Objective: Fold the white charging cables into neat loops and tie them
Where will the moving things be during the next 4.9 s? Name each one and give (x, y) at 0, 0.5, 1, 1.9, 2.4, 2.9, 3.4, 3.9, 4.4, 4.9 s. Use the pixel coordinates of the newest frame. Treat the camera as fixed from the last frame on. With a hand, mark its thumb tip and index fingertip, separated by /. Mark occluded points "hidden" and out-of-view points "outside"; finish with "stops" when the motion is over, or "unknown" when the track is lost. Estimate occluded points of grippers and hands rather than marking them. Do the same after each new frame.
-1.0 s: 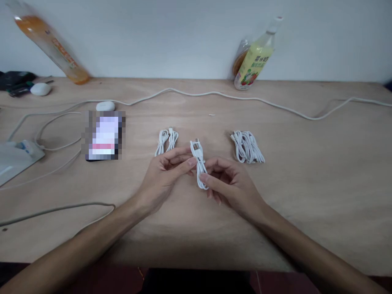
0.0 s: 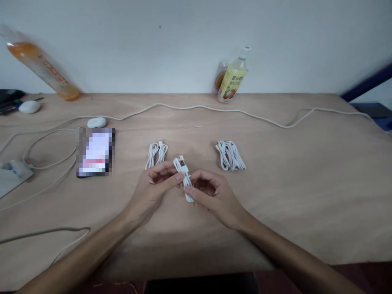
coiled white charging cable: (184, 178) (188, 178) (189, 178) (188, 176) (196, 167) (194, 168) (211, 162) (230, 151) stops
left hand: (189, 175)/(186, 168) (192, 180)/(189, 174) (185, 172)/(189, 164) (185, 170)/(184, 165) (189, 178)/(186, 168) (192, 184)/(187, 173) (193, 186)/(191, 178) (190, 184)/(189, 180) stops
right hand: (180, 190)/(187, 189) (182, 188)/(188, 189) (182, 188)/(195, 191) (185, 185)/(186, 184) (197, 164)/(198, 164) (193, 166)/(188, 168) (206, 159)/(207, 165) (225, 146)/(226, 148) (224, 149)/(227, 147) (224, 145)/(229, 146)

